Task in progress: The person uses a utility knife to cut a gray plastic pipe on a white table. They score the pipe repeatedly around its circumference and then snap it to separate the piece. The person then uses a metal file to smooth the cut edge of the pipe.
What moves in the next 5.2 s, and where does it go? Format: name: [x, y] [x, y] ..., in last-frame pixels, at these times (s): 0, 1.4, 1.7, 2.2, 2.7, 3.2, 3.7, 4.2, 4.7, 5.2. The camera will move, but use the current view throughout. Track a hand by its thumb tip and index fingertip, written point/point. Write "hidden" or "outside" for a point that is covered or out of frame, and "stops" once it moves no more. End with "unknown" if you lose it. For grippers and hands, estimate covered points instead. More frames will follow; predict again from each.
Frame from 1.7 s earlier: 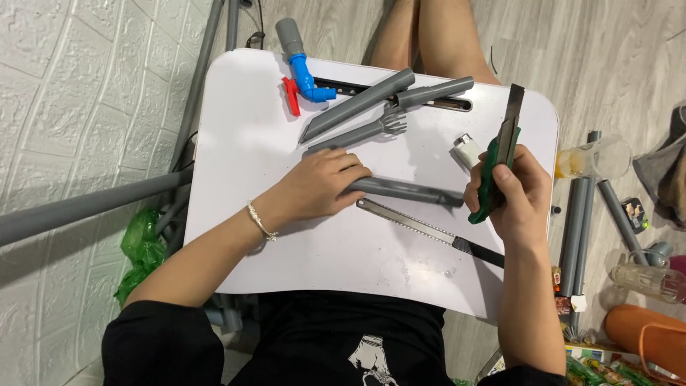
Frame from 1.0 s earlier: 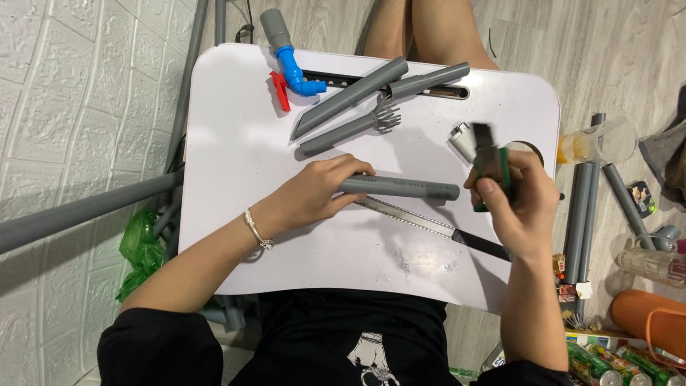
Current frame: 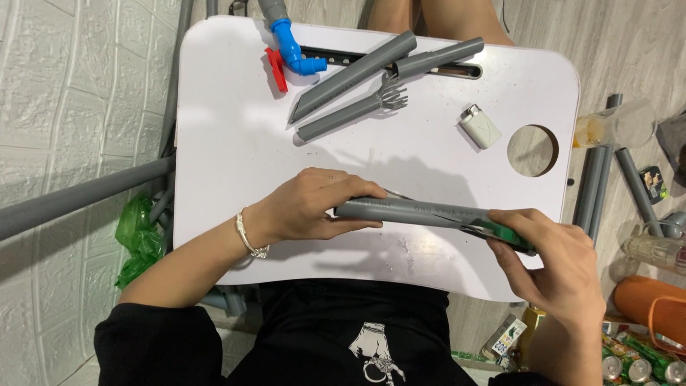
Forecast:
left hand: [377, 227]/[383, 198] [380, 218]/[386, 188] [375, 236]/[379, 196] [371, 246]/[377, 202] [370, 235]/[377, 198] [368, 240]/[374, 201] [366, 243]/[374, 205] [366, 245]/[372, 207] [369, 246]/[374, 206] [371, 240]/[377, 202]
right hand: [494, 240]/[493, 215] [456, 234]/[468, 199] [496, 255]/[499, 222] [456, 254]/[457, 225] [464, 254]/[468, 227] [495, 255]/[498, 226] [459, 256]/[455, 230] [454, 254]/[452, 230] [453, 253]/[450, 227] [454, 246]/[449, 221]

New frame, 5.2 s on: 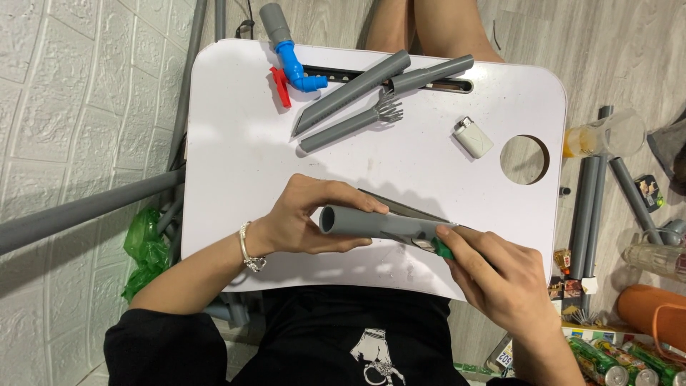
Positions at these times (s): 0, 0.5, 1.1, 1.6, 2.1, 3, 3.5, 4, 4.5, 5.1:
left hand: [369, 245]/[374, 208] [373, 240]/[377, 203] [378, 208]/[373, 181] [374, 199]/[375, 176] stops
right hand: [449, 251]/[444, 226] [452, 250]/[447, 222] [459, 225]/[446, 196] [444, 209]/[437, 186] [440, 202]/[425, 190] [438, 202]/[428, 192] stops

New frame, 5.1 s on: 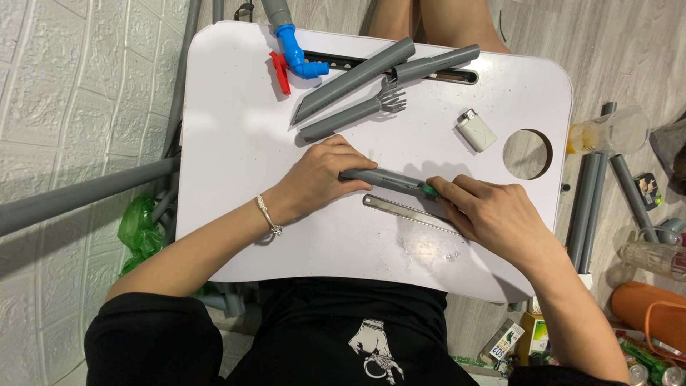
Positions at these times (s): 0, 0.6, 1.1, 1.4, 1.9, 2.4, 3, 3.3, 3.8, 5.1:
left hand: [373, 189]/[373, 167] [374, 189]/[374, 168] [375, 189]/[374, 167] [375, 189]/[374, 167] [376, 190]/[376, 167] [376, 190]/[376, 167] [376, 190]/[376, 167] [375, 189]/[376, 166] [376, 188]/[375, 167] [386, 189]/[380, 142]
right hand: [443, 198]/[434, 184] [444, 198]/[436, 184] [446, 198]/[435, 185] [444, 196]/[433, 184] [442, 195]/[433, 184] [441, 194]/[431, 183] [444, 196]/[432, 183] [443, 196]/[433, 183] [445, 197]/[435, 183] [418, 204]/[428, 179]

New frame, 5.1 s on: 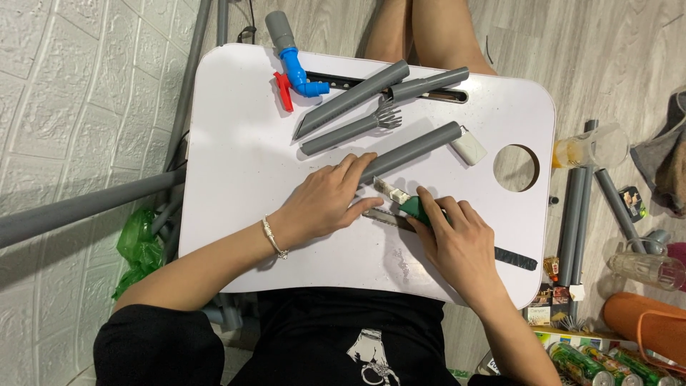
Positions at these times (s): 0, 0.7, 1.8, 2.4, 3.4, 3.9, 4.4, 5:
left hand: [379, 200]/[373, 155] [382, 195]/[372, 150] [378, 191]/[373, 152] [378, 191]/[373, 154] [358, 172]/[366, 147] [364, 180]/[373, 154] [369, 185]/[375, 154] [380, 196]/[379, 150]
right hand: [411, 215]/[420, 190] [401, 213]/[409, 192] [401, 213]/[409, 192] [400, 212]/[410, 191] [432, 211]/[420, 185] [427, 212]/[420, 185] [402, 209]/[409, 183] [396, 207]/[403, 186]

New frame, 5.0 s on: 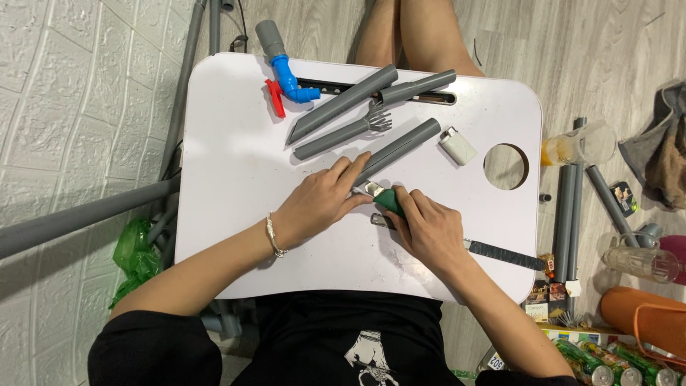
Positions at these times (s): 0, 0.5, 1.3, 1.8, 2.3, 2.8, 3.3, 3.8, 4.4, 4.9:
left hand: [371, 198]/[370, 153] [375, 203]/[369, 153] [374, 205]/[368, 157] [375, 204]/[371, 159] [374, 200]/[368, 152] [376, 206]/[369, 159] [377, 208]/[369, 162] stops
right hand: [389, 209]/[394, 188] [386, 209]/[393, 188] [387, 211]/[391, 190] [387, 211]/[390, 190] [403, 213]/[398, 185] [388, 213]/[406, 198] [388, 209]/[412, 204] stops

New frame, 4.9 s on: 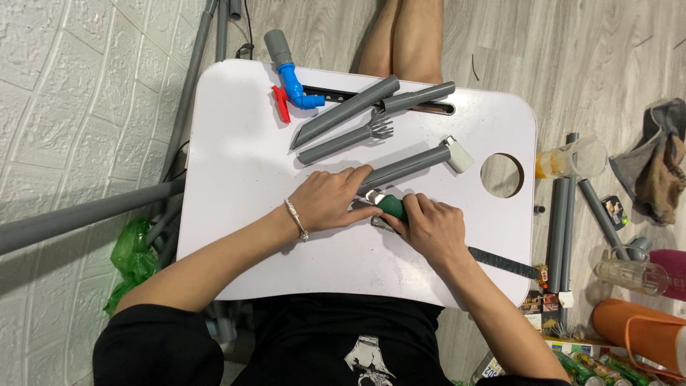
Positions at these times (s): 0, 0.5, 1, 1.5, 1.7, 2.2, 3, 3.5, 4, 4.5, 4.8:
left hand: [379, 211]/[369, 170] [373, 206]/[363, 169] [371, 205]/[361, 174] [357, 189]/[357, 174] [360, 196]/[360, 179] [372, 212]/[367, 178] [371, 203]/[366, 175] stops
right hand: [385, 213]/[411, 210] [408, 216]/[396, 190] [417, 218]/[396, 197] [434, 221]/[429, 174] [439, 216]/[431, 182] [396, 221]/[401, 200] stops

